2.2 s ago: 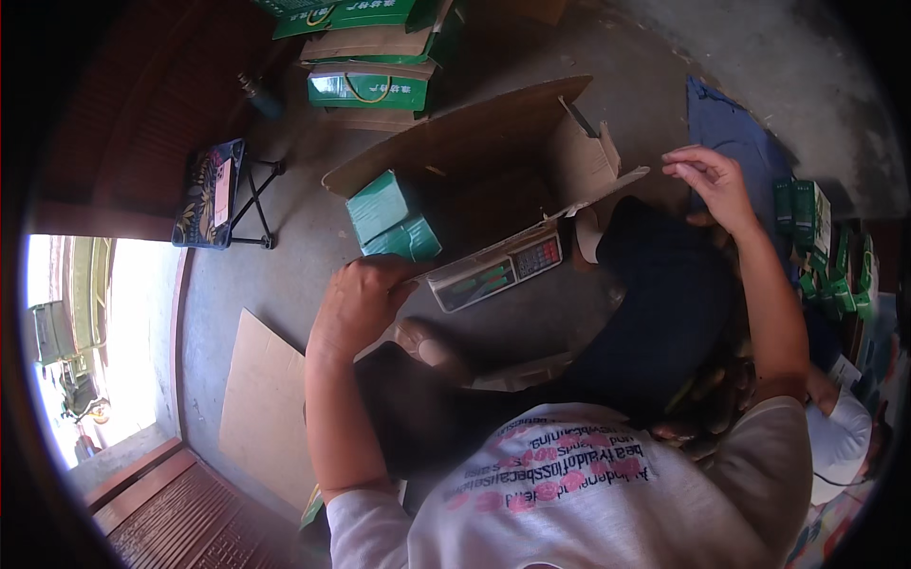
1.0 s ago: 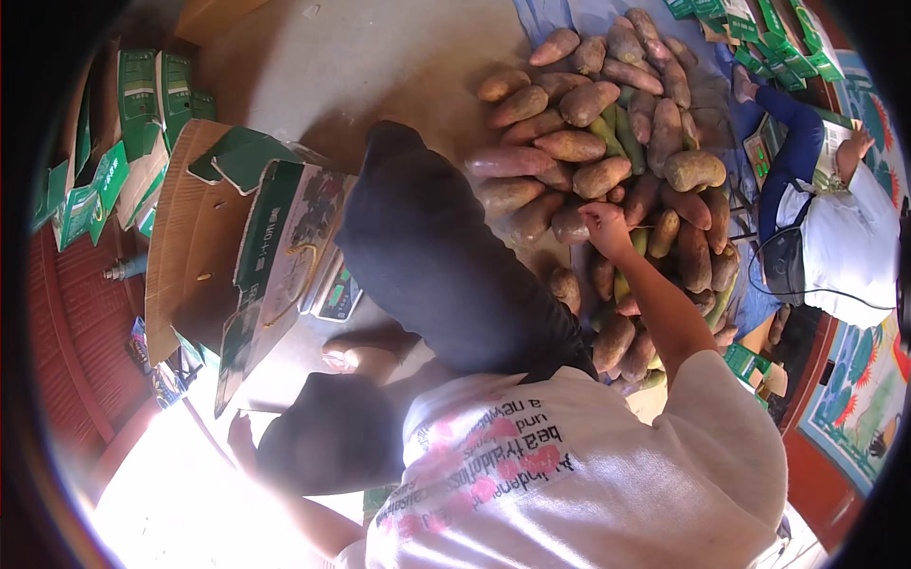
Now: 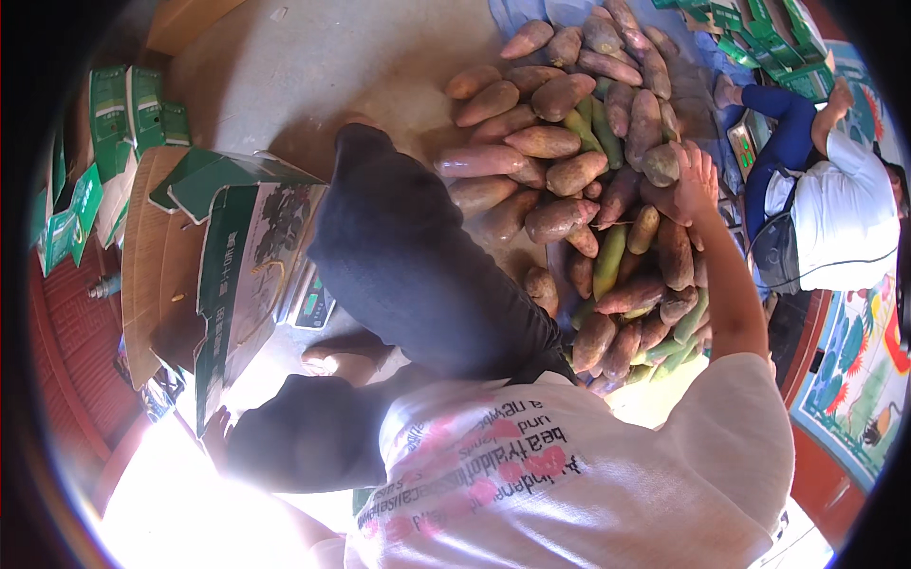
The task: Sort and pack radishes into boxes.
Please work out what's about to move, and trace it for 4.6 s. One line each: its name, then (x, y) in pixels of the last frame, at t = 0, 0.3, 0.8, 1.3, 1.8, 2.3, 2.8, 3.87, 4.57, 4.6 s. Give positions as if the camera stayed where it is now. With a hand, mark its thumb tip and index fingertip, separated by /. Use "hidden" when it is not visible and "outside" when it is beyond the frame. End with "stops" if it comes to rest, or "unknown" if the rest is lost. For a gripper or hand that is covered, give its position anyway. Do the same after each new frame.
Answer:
green cardboard box: (216, 270) (216, 270) (216, 270) (216, 270) (227, 286) (236, 288) (233, 279) (225, 276) stops
large mottled brown radish: (663, 165) (671, 167) (653, 157) (632, 51) (109, 371) hidden hidden hidden hidden hidden
left hand: (191, 454)/(190, 442) (229, 406)/(232, 399) (218, 400)/(213, 389) (127, 372)/(126, 358) (148, 364)/(142, 357) (155, 377)/(153, 370) (158, 379)/(155, 368) (144, 403)/(135, 394) (190, 401)/(182, 388) (191, 396)/(183, 382)
right hand: (689, 178)/(684, 144) (699, 179)/(673, 138) (680, 181)/(664, 131) (642, 77)/(649, 13) (141, 380)/(80, 349) (239, 326)/(222, 308) (236, 367)/(226, 348) (605, 90)/(604, 71) (616, 235)/(615, 218) (609, 244)/(609, 226)

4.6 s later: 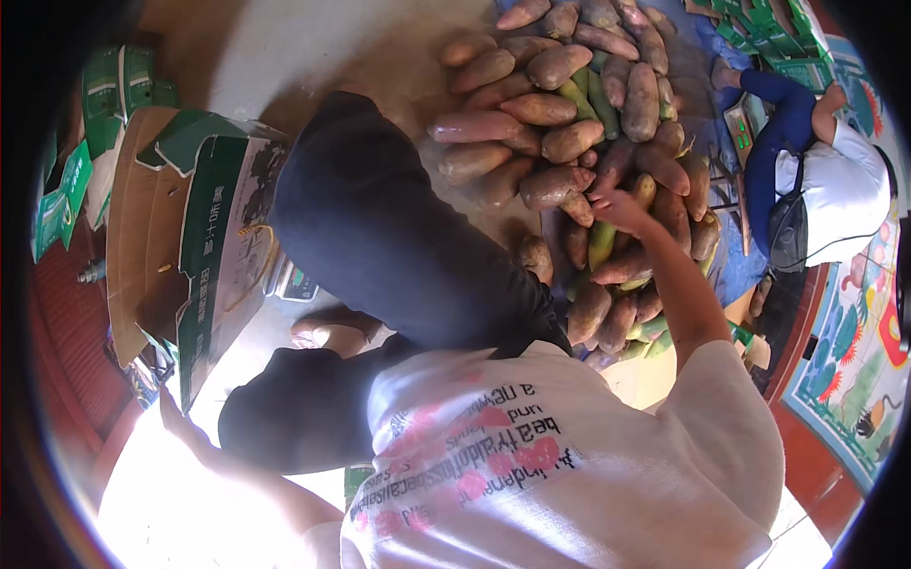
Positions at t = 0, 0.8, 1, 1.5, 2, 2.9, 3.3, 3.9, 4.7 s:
green cardboard box: (196, 245) (196, 245) (196, 245) (196, 245) (196, 245) (196, 245) (196, 245) (201, 266) (192, 247)
tapered reddish-brown radish: (663, 171) (663, 171) (663, 171) (663, 171) (669, 166) (648, 113) (119, 127) hidden hidden
left hand: (163, 384)/(154, 370) (170, 403)/(166, 393) (168, 389)/(164, 379) (160, 400)/(156, 385) (160, 394)/(158, 380) (97, 362)/(93, 350) (112, 325)/(105, 319) (114, 340)/(114, 334) (109, 342)/(102, 327)
right hand: (594, 211)/(592, 194) (526, 261)/(556, 238) (532, 267)/(561, 244) (540, 232)/(552, 204) (633, 159)/(650, 131) (641, 100)/(635, 87) (174, 83)/outside (219, 244)/(210, 226) outside

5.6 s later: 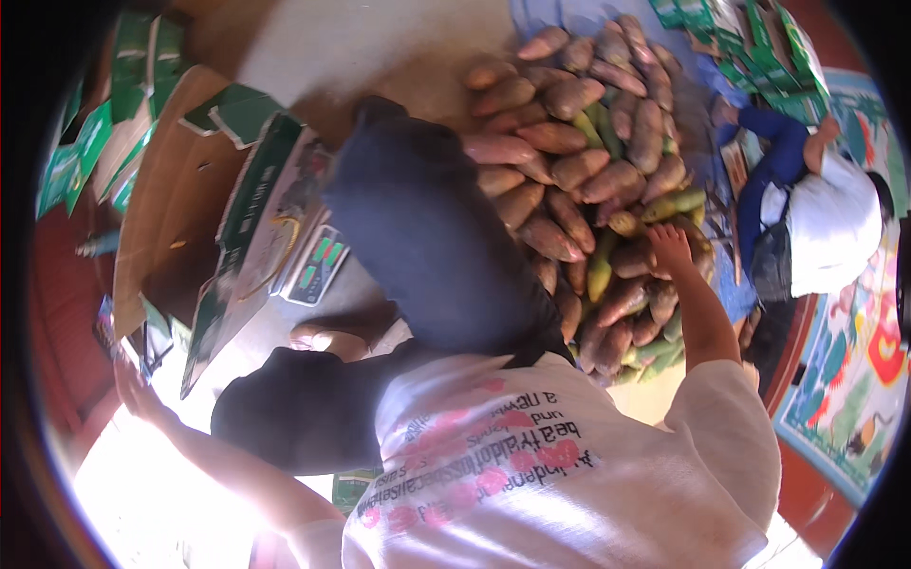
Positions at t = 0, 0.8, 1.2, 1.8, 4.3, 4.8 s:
green cardboard box: (221, 220) (221, 220) (221, 220) (224, 245) (223, 215) (223, 215)
plump purple-brown radish: (641, 257) (638, 232) (586, 55) (206, 248) hidden hidden
long slender green radish: (655, 350) hidden hidden hidden (676, 326) (669, 306)
left hand: (130, 365)/(123, 354) (117, 360)/(108, 351) (120, 293)/(100, 284) (123, 300)/(119, 295) (154, 385)/(141, 380) (149, 370)/(136, 365)
right hand: (659, 268)/(655, 230) (658, 262)/(644, 223) (628, 90)/(614, 20) (219, 238)/(192, 206) (678, 304)/(684, 307) (690, 300)/(691, 308)

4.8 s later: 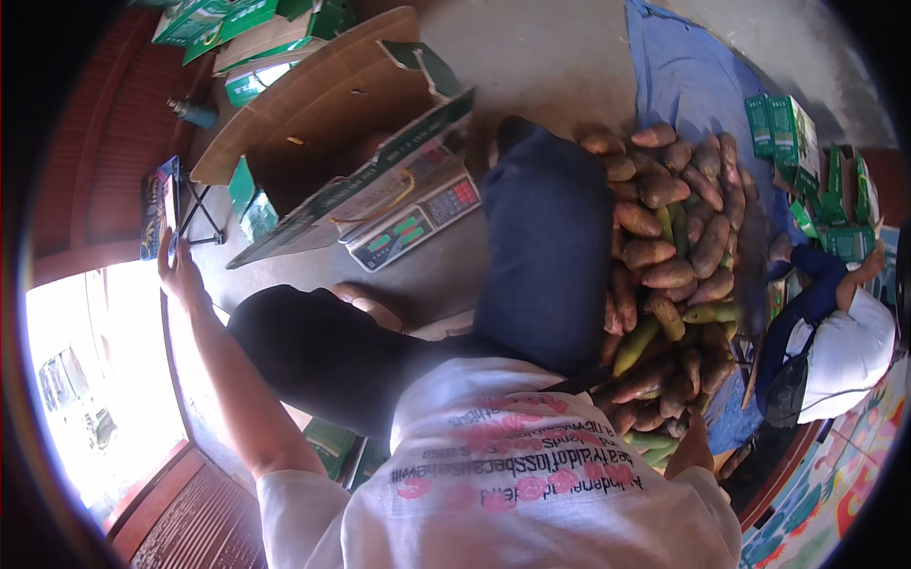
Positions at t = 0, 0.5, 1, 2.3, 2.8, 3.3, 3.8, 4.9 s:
green cardboard box: (342, 142) (342, 142) (342, 146) (340, 142) (340, 142) (340, 142) (340, 142) (325, 162)
long slender green radish: (686, 389) (708, 301) (698, 60) hidden hidden hidden hidden hidden
small yellow-brown radish: (665, 316) (665, 316) (665, 316) (665, 316) (665, 316) (664, 309) (659, 321) (264, 161)
left hand: (186, 234)/(175, 223) (227, 155)/(200, 122) (242, 209)/(232, 194) (201, 207)/(193, 192) (158, 226)/(161, 211) (205, 266)/(207, 255) (188, 245)/(181, 237) (210, 212)/(209, 156)
right hand: (693, 405)/(692, 413) (716, 379)/(717, 386) (730, 133)/(742, 91) (725, 137)/(723, 120) (739, 303)/(741, 291) (662, 318)/(678, 300) (652, 321)/(671, 302) (323, 158)/(302, 132)

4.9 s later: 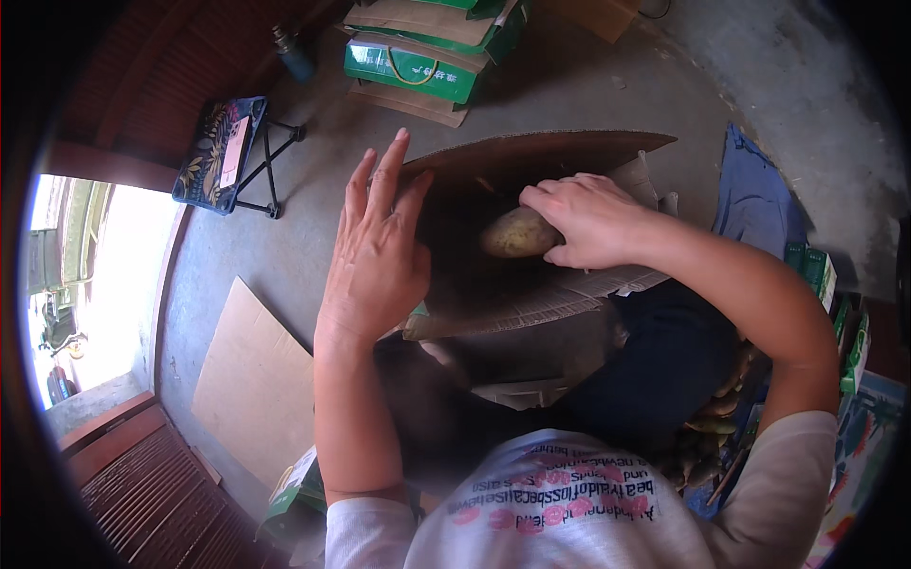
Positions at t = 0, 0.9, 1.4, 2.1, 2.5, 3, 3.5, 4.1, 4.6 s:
green cardboard box: (520, 235) (533, 223) (524, 210) (524, 210) (524, 210) (524, 210) (524, 210) (536, 224) (534, 231)
curved green radish: (719, 426) (719, 426) (719, 426) (719, 426) (719, 426) (722, 426) (754, 388) (824, 253) (595, 233)
left hand: (396, 247)/(427, 173) (405, 224)/(434, 173) (336, 223)/(334, 177) (360, 333)/(361, 311) (315, 300)/(322, 277) (340, 286)/(339, 264) (340, 240)/(341, 205) (448, 173)/(440, 140) (437, 173)/(436, 139)
right hand: (556, 250)/(535, 204) (813, 256)/(819, 233) (647, 400)/(647, 395) (685, 422)/(684, 421) (687, 414)/(683, 413) (690, 423)/(690, 421) (746, 384)/(744, 381) (867, 341)/(857, 353) (656, 219)/(661, 247)

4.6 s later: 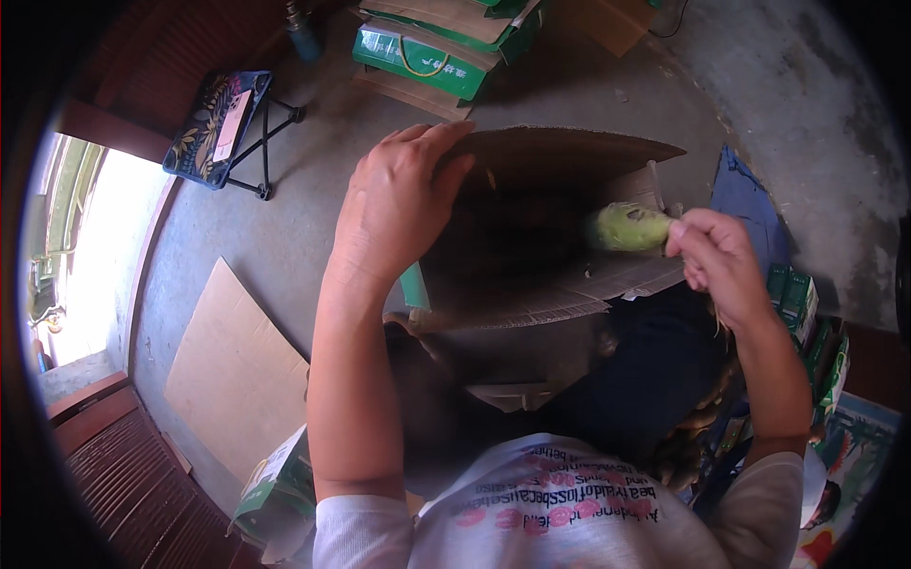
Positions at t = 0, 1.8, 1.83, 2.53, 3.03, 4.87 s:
green cardboard box: (538, 230) (498, 196) (498, 196) (514, 210) (518, 213) (535, 227)
yellow-green radish: (645, 445) (645, 445) (645, 445) (645, 445) (636, 452) (551, 267)
left hand: (463, 157)/(465, 123) (319, 275)/(317, 262) (335, 280)/(334, 272) (354, 279)/(344, 271) (351, 289)/(345, 272) (438, 177)/(446, 122)
right hand: (672, 223)/(673, 251) (606, 405)/(603, 400) (607, 409)/(604, 404) (655, 431)/(669, 428) (641, 425)/(659, 419) (556, 279)/(525, 227)

